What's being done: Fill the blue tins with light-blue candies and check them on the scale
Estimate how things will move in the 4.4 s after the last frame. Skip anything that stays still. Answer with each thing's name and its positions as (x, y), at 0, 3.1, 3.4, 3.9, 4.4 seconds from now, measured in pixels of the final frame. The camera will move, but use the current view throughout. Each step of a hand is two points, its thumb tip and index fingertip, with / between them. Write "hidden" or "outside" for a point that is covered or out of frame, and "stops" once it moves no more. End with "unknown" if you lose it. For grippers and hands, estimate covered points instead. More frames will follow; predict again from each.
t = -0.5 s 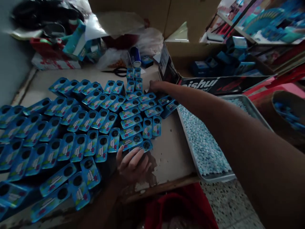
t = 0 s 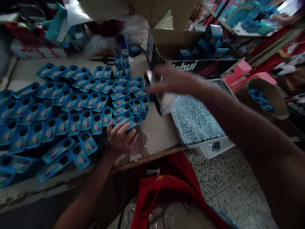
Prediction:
small silver digital scale: (160, 94) (162, 126) stops
blue candy tin: (133, 123) (133, 123) (133, 123) (136, 126) (162, 118)
handful of light-blue candies: hidden (209, 112) (212, 103) (206, 101) (194, 111)
left hand: (137, 134)/(136, 133) (134, 132)/(131, 129) (134, 133)/(125, 125) (135, 132)/(138, 132) (158, 119)/(162, 116)
right hand: (145, 92)/(152, 80) (208, 103)/(206, 112) (209, 96)/(214, 104) (204, 95)/(205, 99) (189, 103)/(191, 104)

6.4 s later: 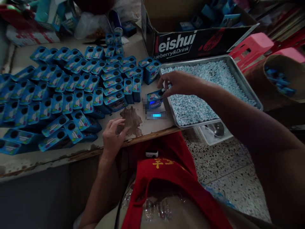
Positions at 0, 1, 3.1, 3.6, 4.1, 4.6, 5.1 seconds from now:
blue candy tin: (155, 99) (155, 99) outside outside stops
blue candy tin: (10, 148) (10, 148) (10, 148) (10, 148) (97, 102) (164, 93) (162, 93)
handful of light-blue candies: (167, 85) (189, 96) hidden hidden (187, 94) (181, 85) (175, 75)
left hand: (127, 126)/(125, 121) (152, 99)/(152, 96) outside unknown
right hand: (160, 100)/(160, 90) (184, 90)/(185, 89) unknown

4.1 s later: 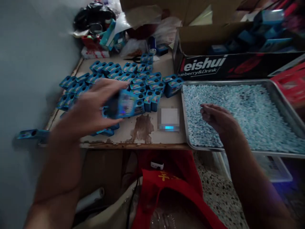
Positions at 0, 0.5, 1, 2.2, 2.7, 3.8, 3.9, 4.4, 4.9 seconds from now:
blue candy tin: (122, 105) (179, 107) (177, 107) (178, 105) (209, 96) (173, 112) stops
handful of light-blue candies: (205, 113) (200, 102) (195, 92) hidden hidden hidden hidden hidden hidden
left hand: (120, 118)/(123, 89) (166, 115)/(186, 107) (161, 110)/(166, 95) (177, 112)/(176, 103) (207, 94)/(216, 96) (154, 114)/(151, 107) (151, 115)/(148, 111) (158, 115)/(158, 112) (159, 115)/(158, 109)
right hand: (198, 107)/(200, 107) (202, 115)/(204, 118) (186, 99)/(188, 93) (200, 100)/(201, 99) (213, 97)/(207, 97) (192, 122)/(188, 115) (194, 119)/(191, 118) (200, 118)/(198, 117) (193, 110)/(192, 108)

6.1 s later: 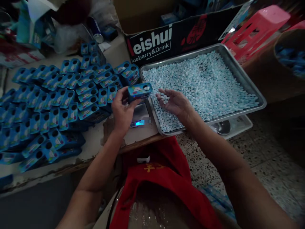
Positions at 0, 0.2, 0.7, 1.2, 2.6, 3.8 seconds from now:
blue candy tin: (140, 92) (130, 107) (133, 108) stops
left hand: (141, 99)/(130, 89) (134, 111)/(123, 103) (101, 129)/(94, 123) (95, 131)/(89, 127) (113, 126)/(107, 119) (119, 109)/(110, 102)
right hand: (162, 91)/(163, 88) (160, 92)/(163, 89) (135, 96)/(141, 99) (131, 95)/(138, 94) (125, 94)/(132, 100) (136, 73)/(135, 67)

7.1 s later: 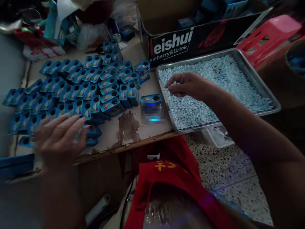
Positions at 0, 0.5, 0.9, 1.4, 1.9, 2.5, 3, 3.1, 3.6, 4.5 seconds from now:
left hand: (98, 124)/(96, 118) (119, 119)/(122, 114) (119, 117)/(123, 112) (133, 108)/(136, 100) (142, 110)/(141, 92) (142, 113)/(144, 99) (139, 112)/(142, 100) (137, 111)/(139, 100) (136, 112)/(138, 101) (141, 111)/(143, 99)
right hand: (165, 92)/(167, 90) (155, 99)/(154, 99) (158, 96)/(155, 95) (178, 92)/(178, 90) (161, 94)/(159, 93) (188, 102)/(186, 101) (175, 98)/(176, 97) (170, 97)/(170, 96) (151, 98)/(155, 99) (182, 93)/(182, 93)

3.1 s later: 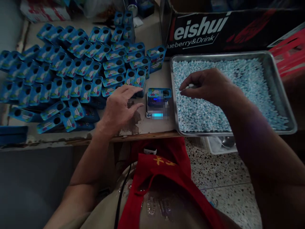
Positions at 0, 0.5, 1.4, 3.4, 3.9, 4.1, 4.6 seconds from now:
blue candy tin: (159, 97) (159, 97) (159, 97) hidden hidden hidden outside
blue candy tin: (140, 81) (140, 81) (140, 81) (159, 100) (159, 98) stops
right hand: (179, 94)/(179, 93) (159, 91)/(163, 93) (193, 91)/(194, 92) (166, 103)/(163, 103) (198, 105)/(194, 105) (195, 115)/(190, 105) (199, 102)/(197, 102)

